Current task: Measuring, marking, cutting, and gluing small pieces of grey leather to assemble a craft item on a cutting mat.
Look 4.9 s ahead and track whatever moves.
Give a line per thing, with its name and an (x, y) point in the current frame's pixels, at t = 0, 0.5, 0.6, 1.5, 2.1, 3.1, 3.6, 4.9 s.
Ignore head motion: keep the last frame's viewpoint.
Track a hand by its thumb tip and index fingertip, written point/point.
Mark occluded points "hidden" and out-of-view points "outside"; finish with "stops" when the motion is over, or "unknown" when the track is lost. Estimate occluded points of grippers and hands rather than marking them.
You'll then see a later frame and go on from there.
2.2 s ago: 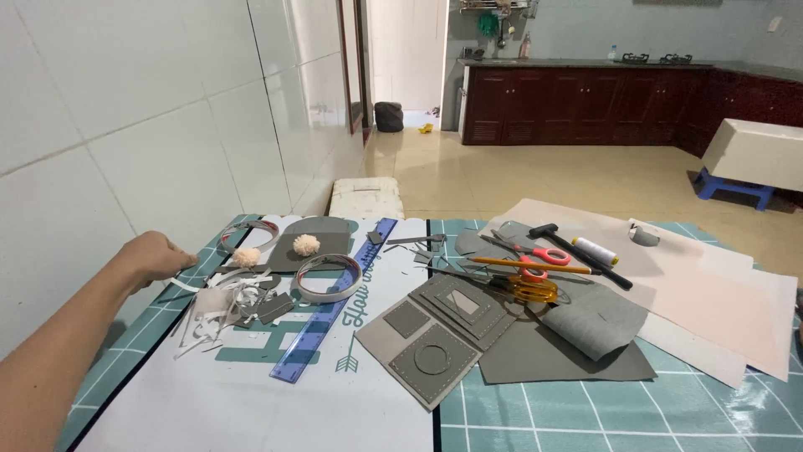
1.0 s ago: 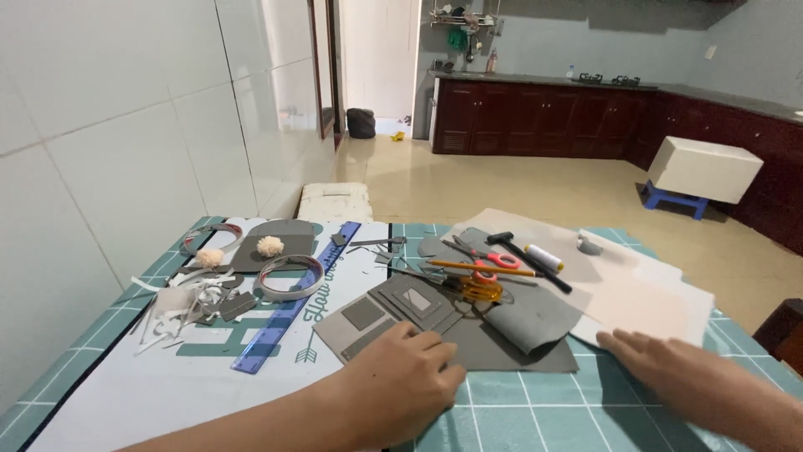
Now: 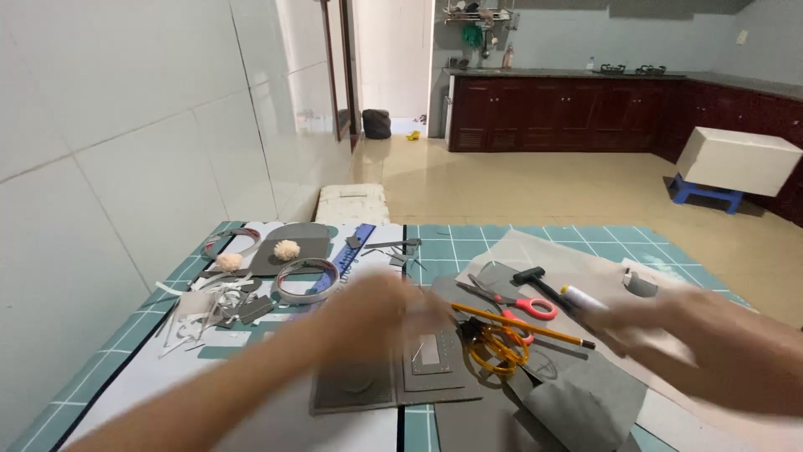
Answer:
blue plastic ruler: (336, 266) (336, 266) (336, 266) (336, 266) (336, 266) (336, 266) (336, 266) (308, 246)
roll of white double-sided tape: (306, 280) (306, 280) (306, 280) (306, 280) (260, 205) (226, 227) stops
slim metal tool: (393, 244) (398, 241) (395, 241) (438, 249) (433, 285) (431, 285) (431, 286) (446, 266)
left hand: (420, 332)/(443, 327) (382, 242)/(376, 246) (380, 242)/(375, 249) (358, 251)/(337, 252) (250, 210)/(272, 211) (292, 245)/(303, 248) (275, 248)/(276, 259) (312, 250)/(306, 267)
right hand: (582, 282)/(540, 273) (476, 278)/(464, 261) (473, 272)/(463, 254) (450, 269)/(450, 276) (449, 294)/(447, 294) (451, 292)/(444, 294) (447, 294)/(442, 294) (471, 276)/(468, 286)

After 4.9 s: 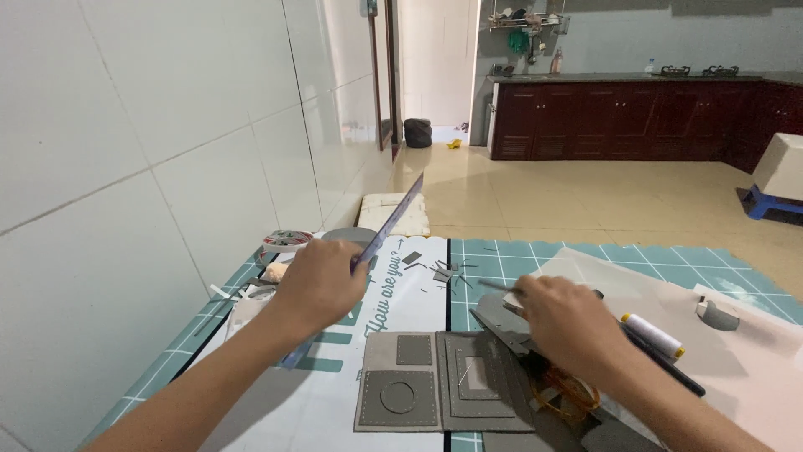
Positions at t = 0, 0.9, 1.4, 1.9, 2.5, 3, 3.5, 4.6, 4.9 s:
blue plastic ruler: (361, 261) (451, 260) (540, 302) (507, 296) (535, 269) (533, 289) (531, 300) (437, 331) (439, 342)
rounded grey leather piece: (349, 239) (349, 239) (349, 239) (349, 239) (349, 239) (349, 239) (349, 239) (336, 256) (339, 254)
slim metal tool: (502, 288) (570, 313) stops
left hand: (366, 266)/(359, 282) (450, 278)/(441, 273) (337, 265)/(328, 242) (320, 251)/(317, 227) (469, 268)/(453, 235) (435, 271)/(412, 248) (356, 318)/(353, 290) (331, 298)/(332, 277) (317, 289)/(305, 315)
right hand: (528, 300)/(524, 309) (437, 344)/(440, 294) (567, 339)/(564, 351) (523, 330)/(520, 336) (552, 315)/(550, 291) (557, 328)/(546, 305) (560, 334)/(548, 314) (475, 385)/(468, 326) (487, 391)/(476, 325)

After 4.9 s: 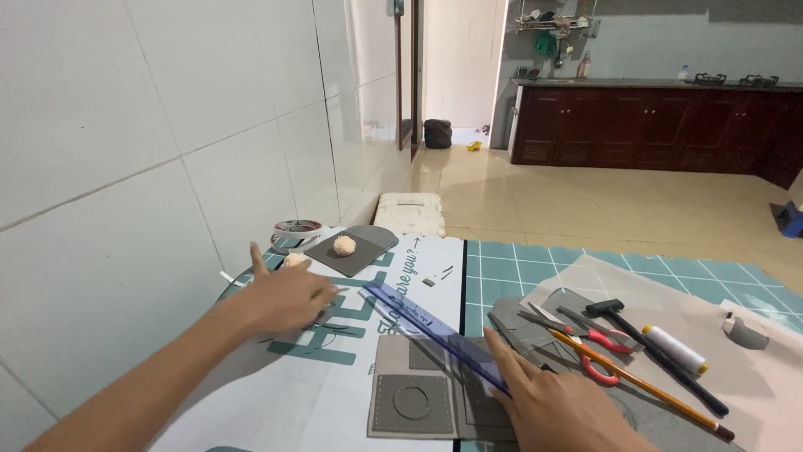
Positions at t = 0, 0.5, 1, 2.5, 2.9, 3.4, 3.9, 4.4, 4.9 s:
blue plastic ruler: (449, 342) (463, 346) (477, 317) (487, 313) (603, 305) (619, 323) stops
left hand: (332, 282)/(318, 306) (296, 250)/(304, 252) (344, 265)/(341, 267) (338, 275)/(338, 283) (341, 264)/(344, 280) (331, 283)/(351, 279) (335, 270)/(335, 272) (337, 261)/(339, 261) (332, 256)/(342, 260)
right hand: (495, 393)/(487, 327) (508, 400)/(504, 318) (521, 380)/(519, 302) (525, 367)/(515, 301) (630, 351)/(627, 314) (437, 279)/(452, 262) (388, 262)/(395, 260) (352, 278)/(370, 263) (308, 298)/(327, 274)

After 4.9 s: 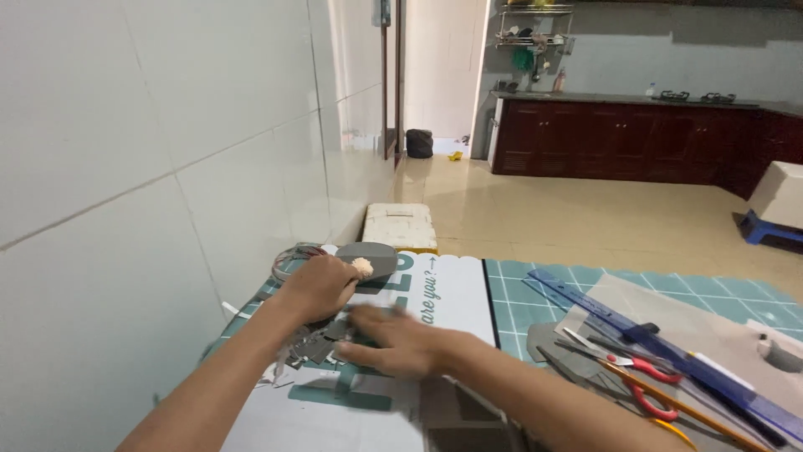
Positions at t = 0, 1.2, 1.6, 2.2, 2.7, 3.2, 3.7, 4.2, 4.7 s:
stitched grey leather wallet panel: (483, 421) (483, 421) (516, 451) outside outside outside outside (504, 396) (362, 413)
left hand: (348, 284)/(357, 287) (441, 388)/(422, 360) (438, 435)/(434, 444) (431, 364)/(437, 361) (389, 388)/(378, 331) (435, 340)/(412, 327) (465, 401)/(464, 356) (482, 371)/(440, 339) (407, 365)/(399, 375)
right hand: (343, 342)/(352, 308) (509, 265)/(492, 262) (473, 308)/(485, 285) (461, 245)/(441, 235) (570, 340)/(540, 304) (566, 448)/(553, 448) (570, 442)/(541, 437) (650, 326)/(638, 315) (701, 297)/(692, 303)

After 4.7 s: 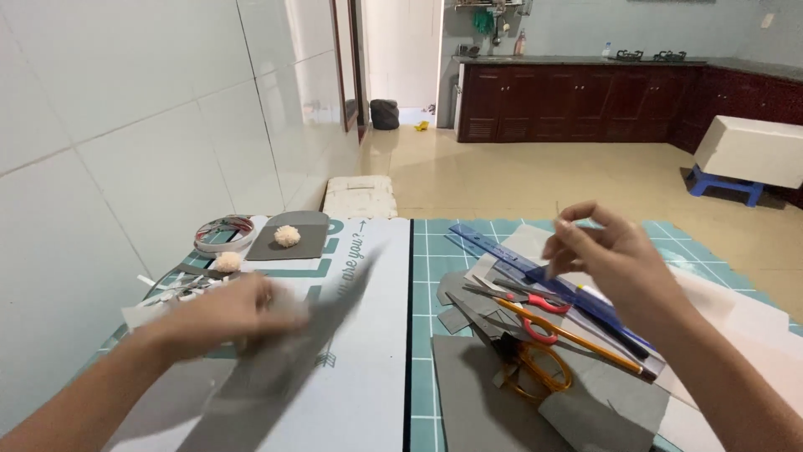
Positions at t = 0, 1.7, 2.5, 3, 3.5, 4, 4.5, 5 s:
stitched grey leather wallet panel: (257, 358) (359, 401) stops
amber-handled scissors: (519, 357) (519, 357) (519, 357) (508, 346) (515, 348) (556, 293) (580, 385) (576, 364)
small grey leather piece: (454, 320) (448, 313) (456, 314) (453, 318) (459, 306) stops
left hand: (302, 312)/(296, 322) (454, 322)/(436, 310) (448, 311)/(442, 288) (463, 314)/(454, 312) (453, 307)/(452, 308) (455, 300)/(460, 306) (456, 307)/(457, 295) (461, 303)/(460, 305)

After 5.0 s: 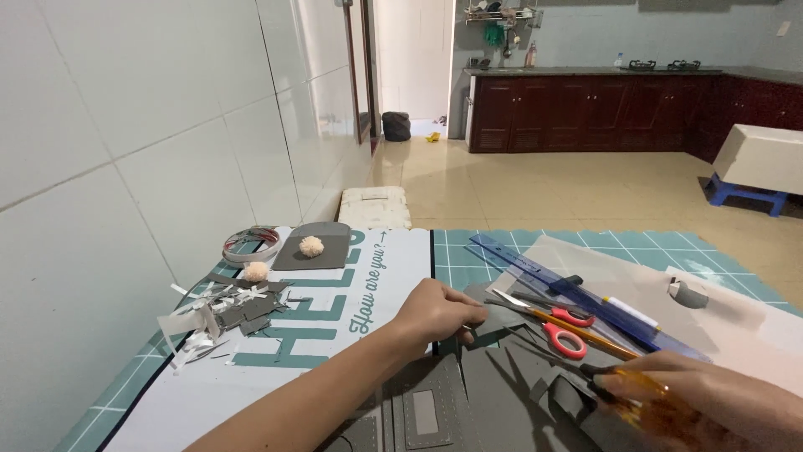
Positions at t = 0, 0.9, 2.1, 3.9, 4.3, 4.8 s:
amber-handled scissors: (609, 380) (568, 364) (570, 377) stops
orange pencil: (590, 338) (590, 338) (557, 321) (604, 372) (624, 382) (605, 372)
small grey leather piece: (492, 319) (482, 315) (438, 327) (479, 407) stops
left hand: (487, 316)/(485, 318) (481, 312)/(478, 323) (432, 335)/(434, 345) (478, 414)/(479, 416) (480, 411)/(487, 409) (478, 406)/(486, 406)
right hand: (602, 371)/(603, 400) (565, 359)/(552, 382) (552, 327)/(543, 315) (509, 300)/(516, 357) (490, 355)/(510, 380) (481, 373)/(518, 405)

